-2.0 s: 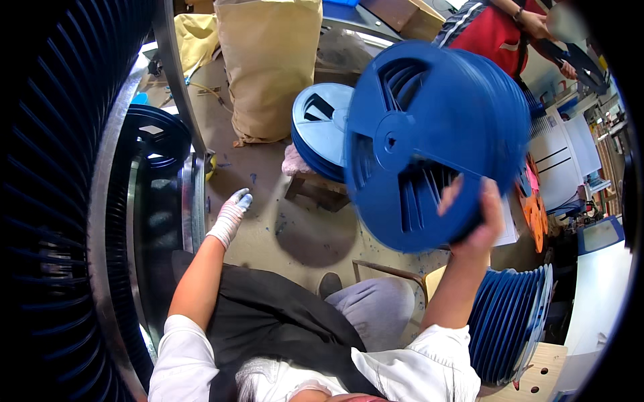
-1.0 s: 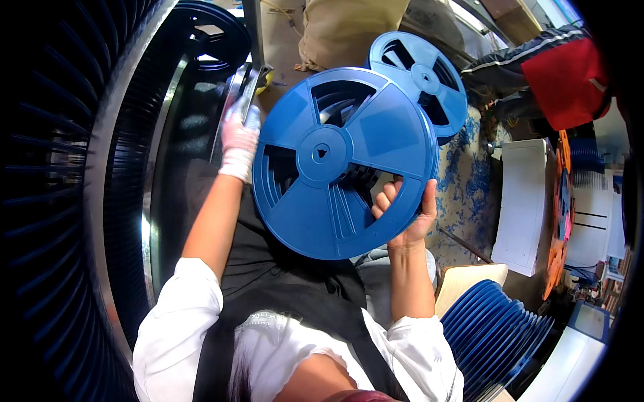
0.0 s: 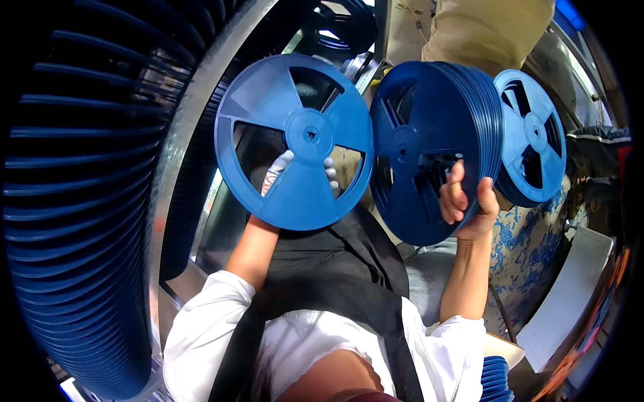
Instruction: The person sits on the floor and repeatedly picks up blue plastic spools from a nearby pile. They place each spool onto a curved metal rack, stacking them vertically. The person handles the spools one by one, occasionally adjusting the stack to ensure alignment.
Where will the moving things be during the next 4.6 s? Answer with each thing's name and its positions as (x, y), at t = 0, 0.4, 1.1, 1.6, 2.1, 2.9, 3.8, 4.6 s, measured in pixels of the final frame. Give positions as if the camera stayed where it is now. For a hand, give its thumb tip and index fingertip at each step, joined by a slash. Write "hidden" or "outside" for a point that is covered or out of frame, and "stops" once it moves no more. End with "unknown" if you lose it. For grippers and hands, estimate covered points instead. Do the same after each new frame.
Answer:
stack of blue plastic spools: (433, 151) (458, 138) (444, 145) (436, 136) (447, 137) (457, 136) (435, 145) (434, 152)
small bunch of blue plastic spools: (297, 141) (292, 140) (350, 141) (404, 136) (418, 137) (425, 136) (408, 127) (407, 132)
left hand: (290, 151)/(328, 154) (280, 151)/(318, 144) (361, 167)/(344, 136) (420, 152)/(380, 117) (422, 161)/(390, 120) (433, 164)/(398, 117) (405, 155)/(391, 123) (403, 151)/(396, 129)
right hand: (493, 178)/(455, 177) (538, 192)/(505, 179) (509, 193)/(469, 182) (466, 195)/(432, 180) (471, 205)/(434, 179) (488, 200)/(444, 178) (462, 198)/(436, 197) (450, 200)/(428, 200)

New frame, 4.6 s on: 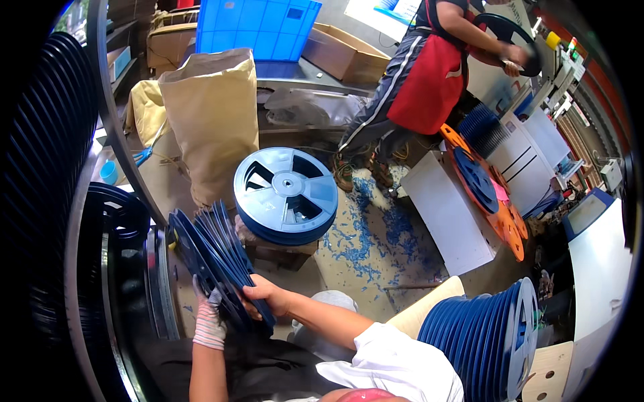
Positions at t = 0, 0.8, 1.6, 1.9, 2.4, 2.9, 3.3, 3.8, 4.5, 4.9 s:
stack of blue plastic spools: (227, 266) (225, 261) (227, 253) (225, 252) (220, 258) (236, 269) (231, 255) (244, 222) (230, 239) (197, 281)
small bunch of blue plastic spools: (201, 269) (201, 267) (147, 317) (151, 320) (201, 288) (166, 310) (162, 311) (166, 330) (175, 316) (171, 308)
left hand: (215, 282)/(202, 270) (210, 284)/(197, 271) (160, 328)/(179, 315) (168, 326)/(173, 312) (231, 304)/(197, 287) (175, 331)/(196, 308) (162, 335)/(186, 308) (176, 350)/(196, 324) (201, 322)/(199, 307) (216, 298)/(215, 286)
right hand: (247, 290)/(243, 300) (244, 281)/(241, 295) (307, 224)/(282, 244) (303, 222)/(278, 240) (248, 292)/(232, 301) (254, 255)/(237, 266) (273, 229)/(248, 249) (330, 216)/(302, 226) (301, 253)/(268, 266) (248, 357)/(220, 335)

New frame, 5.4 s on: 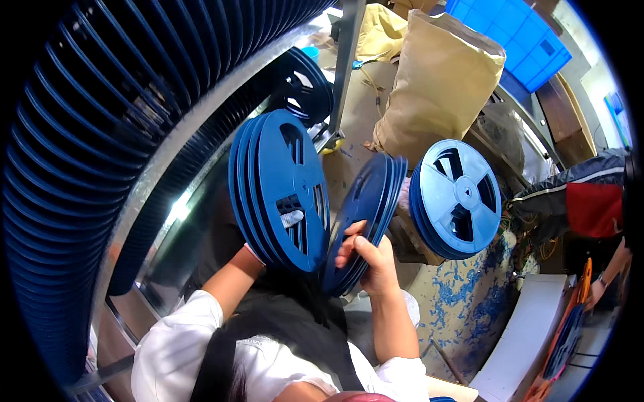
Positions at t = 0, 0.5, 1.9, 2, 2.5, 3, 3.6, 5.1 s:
small bunch of blue plastic spools: (280, 191) (301, 135) (301, 97) (306, 99) stops
left hand: (292, 197)/(304, 191) (296, 138)/(306, 134) (300, 107)/(302, 104) (304, 106)/(307, 102) (303, 109)/(305, 105) (319, 116)/(312, 106) (318, 113)/(312, 106) (309, 134)/(303, 109)
right hand: (356, 237)/(349, 231) (363, 232)/(354, 235) (351, 233)/(345, 238) (355, 232)/(348, 237) (358, 229)/(352, 235) (362, 229)/(356, 235) (362, 226)/(355, 232) (357, 224)/(350, 230)

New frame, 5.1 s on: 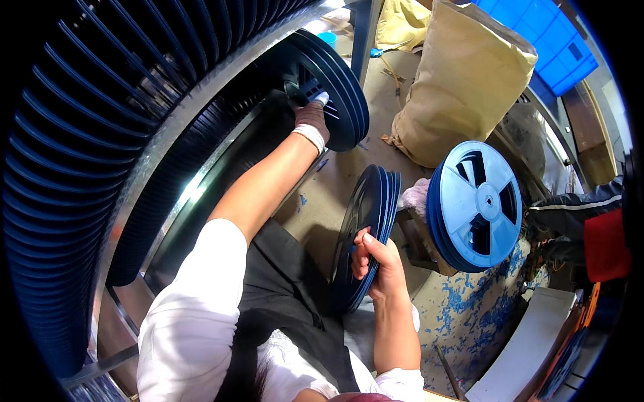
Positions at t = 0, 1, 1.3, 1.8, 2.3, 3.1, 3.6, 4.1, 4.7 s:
stack of blue plastic spools: (366, 231) (371, 230) (370, 230) (365, 224) (381, 219) (384, 195) (382, 188) (380, 191) (376, 196)
small bunch of blue plastic spools: (324, 88) (302, 74) (304, 74) (302, 73) (312, 75) (293, 82) (285, 93) (287, 93) (294, 91)
left hand: (321, 126)/(316, 99) (286, 73)/(310, 79) (292, 75)/(314, 78) (287, 68)/(308, 76) (303, 72)/(317, 73) (289, 72)/(305, 79) (271, 89)/(283, 93) (289, 119)/(287, 107) (296, 124)/(301, 100)
right hand: (367, 234)/(359, 239) (365, 238)/(361, 242) (359, 240)/(355, 240) (354, 240)/(351, 234) (363, 244)/(358, 237) (394, 265)/(379, 248) (391, 248)/(372, 242) (384, 256)/(370, 245) (381, 263)/(367, 249)

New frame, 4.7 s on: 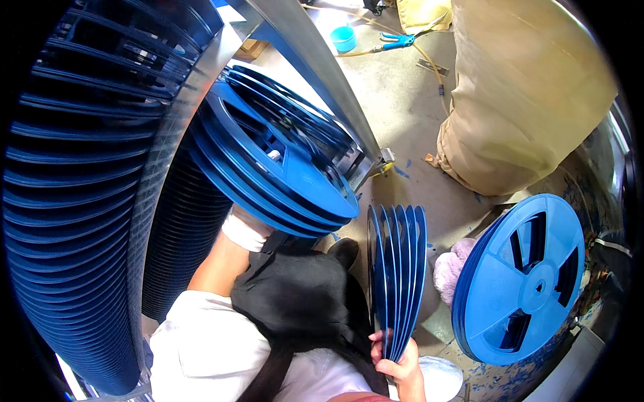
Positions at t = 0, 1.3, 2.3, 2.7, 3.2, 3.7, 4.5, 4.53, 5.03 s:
stack of blue plastic spools: (396, 275) (395, 272) (404, 267) (398, 269) (397, 272) (396, 275) (394, 279) (393, 281) (411, 302)
small bunch of blue plastic spools: (274, 161) (279, 169) (269, 143) (273, 136) (271, 135) (278, 152) stops
blue plastic spool: hidden hidden hidden hidden hidden (298, 99) (312, 107) (310, 107) (340, 146)
left hand: (292, 195)/(290, 167) (272, 141)/(296, 141) (261, 122)/(290, 119) (259, 130)/(286, 129) (253, 130)/(268, 123) (232, 78)/(222, 70) (264, 87)/(267, 86) (265, 88)/(268, 86) (281, 105)/(292, 88)
right hand: (374, 366)/(374, 337) (372, 358)/(374, 328) (371, 348)/(378, 318) (366, 350)/(372, 320) (368, 350)/(373, 321) unknown

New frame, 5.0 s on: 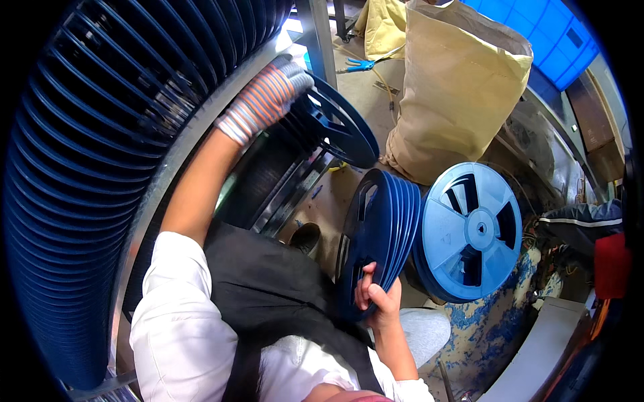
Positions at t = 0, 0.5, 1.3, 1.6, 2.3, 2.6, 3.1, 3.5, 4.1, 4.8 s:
stack of blue plastic spools: (380, 236) (379, 258) (360, 249) (356, 251) (427, 223) (465, 229) (457, 240) (475, 250) stops
blue plastic spool: (330, 119) (384, 165) (502, 229) (475, 236) (521, 256) hidden hidden hidden hidden hidden
blue plastic spool: hidden hidden hidden hidden (427, 222) (473, 226) (466, 238) (483, 246) (479, 200) (356, 147)
left hand: (290, 93)/(299, 83) (310, 132)/(332, 129) (446, 133)/(450, 124) (428, 171)/(431, 160) (351, 155)/(362, 157) (433, 181)/(428, 154) (428, 194)/(419, 169) (432, 186)/(426, 171) (401, 191)/(403, 175) (285, 117)/(284, 98)
right hand: (372, 286)/(368, 267) (378, 297)/(374, 282) (339, 285)/(339, 274) (339, 289)/(338, 279) (502, 298)/(486, 282) (519, 280)/(513, 274) (504, 274)/(516, 272) (533, 283)/(533, 281) (543, 290)/(549, 280) (401, 229)/(411, 226)

